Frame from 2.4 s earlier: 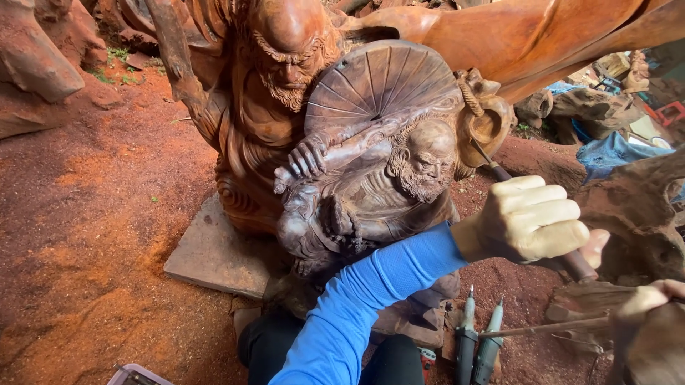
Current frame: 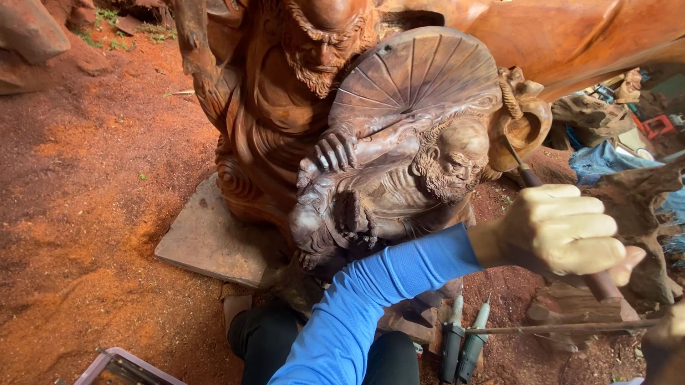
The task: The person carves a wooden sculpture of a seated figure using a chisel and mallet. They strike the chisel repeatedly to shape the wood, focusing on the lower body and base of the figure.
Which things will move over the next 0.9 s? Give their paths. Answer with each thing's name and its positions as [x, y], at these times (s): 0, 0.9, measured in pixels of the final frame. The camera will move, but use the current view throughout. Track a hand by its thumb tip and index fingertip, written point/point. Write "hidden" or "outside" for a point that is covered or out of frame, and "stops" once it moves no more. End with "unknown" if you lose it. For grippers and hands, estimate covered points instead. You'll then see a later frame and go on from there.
dark-handled carving chisel: [557, 214] [537, 202]
left hand: [639, 248]/[589, 256] [604, 218]/[575, 233]

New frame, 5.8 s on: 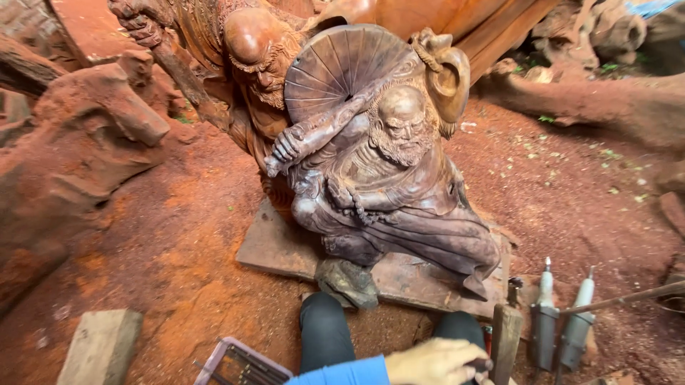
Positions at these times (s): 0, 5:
dark-handled carving chisel: [476, 367] [423, 123]
wooden club mallet: [504, 351] [568, 266]
left hand: [471, 373]/[485, 359] [431, 133]/[440, 140]
right hand: [481, 368]/[484, 368] [543, 272]/[570, 266]

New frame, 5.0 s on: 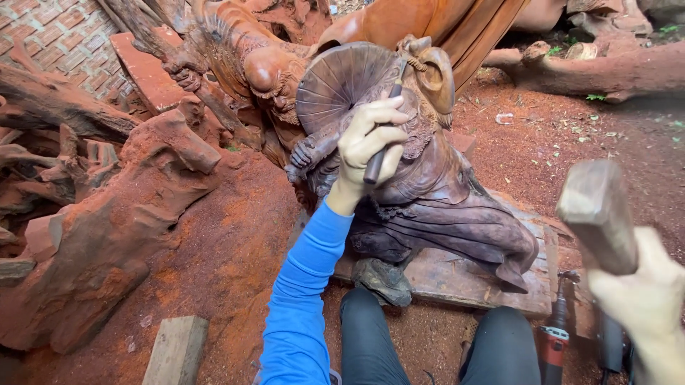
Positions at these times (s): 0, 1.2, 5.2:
dark-handled carving chisel: [386, 126] [396, 131] [377, 89]
wooden club mallet: [610, 246] [570, 279] hidden
left hand: [397, 134]/[406, 139] [412, 125]/[407, 112] [393, 78]/[400, 101]
right hand: [580, 256]/[614, 245] [547, 294]/[570, 288] unknown

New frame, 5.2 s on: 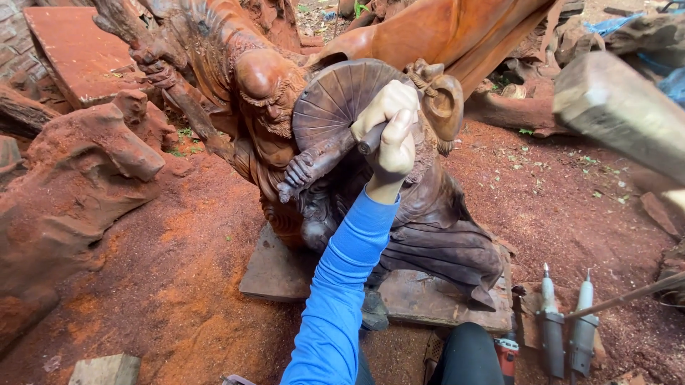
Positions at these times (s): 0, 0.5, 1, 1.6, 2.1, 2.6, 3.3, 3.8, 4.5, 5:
dark-handled carving chisel: [385, 120] [424, 112] [431, 145] [395, 126] [407, 126] [409, 129] [400, 130] [401, 129] [339, 217] [433, 364]
wooden club mallet: hidden [525, 200] [534, 221] [512, 237] [513, 240] [513, 206] [492, 244] [489, 207] [525, 291] [476, 355]
left hand: [407, 111]/[406, 133] [436, 137]/[430, 150] [460, 136]/[449, 142] [410, 119]/[413, 105] [421, 122]/[427, 111] [426, 118]/[433, 106] [403, 136]/[419, 131] [412, 120]/[425, 116] [326, 205]/[341, 189] [446, 363]/[441, 361]

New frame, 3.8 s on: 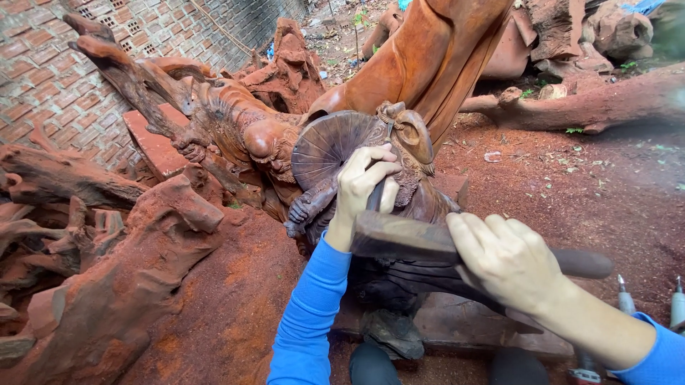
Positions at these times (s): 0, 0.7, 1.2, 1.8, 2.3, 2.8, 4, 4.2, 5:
dark-handled carving chisel: [378, 184] [326, 273] outside outside outside outside [458, 278] [439, 277] [522, 284]
wooden club mallet: [478, 247] [570, 329] outside outside outside outside outside outside outside
left hand: [387, 175]/[397, 169] [313, 264]/[327, 247] outside outside outside outside/[479, 377] [468, 255]/[466, 262] [441, 253]/[441, 259] [570, 309]/[568, 292]
right hand: [458, 252]/[456, 217] [541, 331]/[577, 311] outside outside outside outside/[547, 374] outside outside outside

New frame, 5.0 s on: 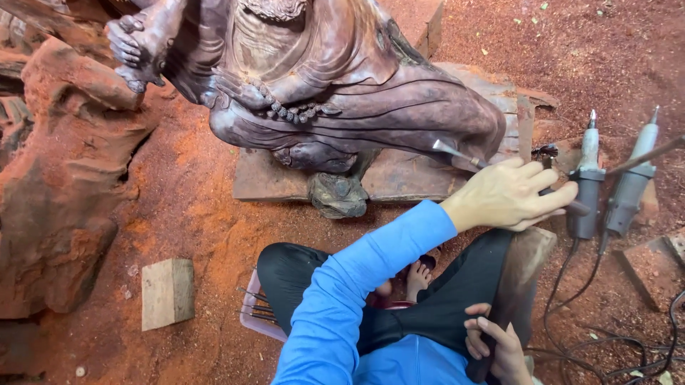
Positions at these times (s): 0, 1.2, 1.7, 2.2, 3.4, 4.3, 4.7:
dark-handled carving chisel: [512, 178] [437, 287] [434, 285] [407, 204] [359, 107] [372, 99] [381, 108]
wooden club mallet: [511, 302] hidden hidden [522, 235] [530, 122] [502, 135] [523, 139]
left hand: [567, 208]/[571, 186] [477, 295]/[484, 294] [471, 287]/[488, 283] [446, 217]/[435, 194] [408, 113]/[383, 100] [429, 105]/[401, 96] [439, 125]/[420, 101]

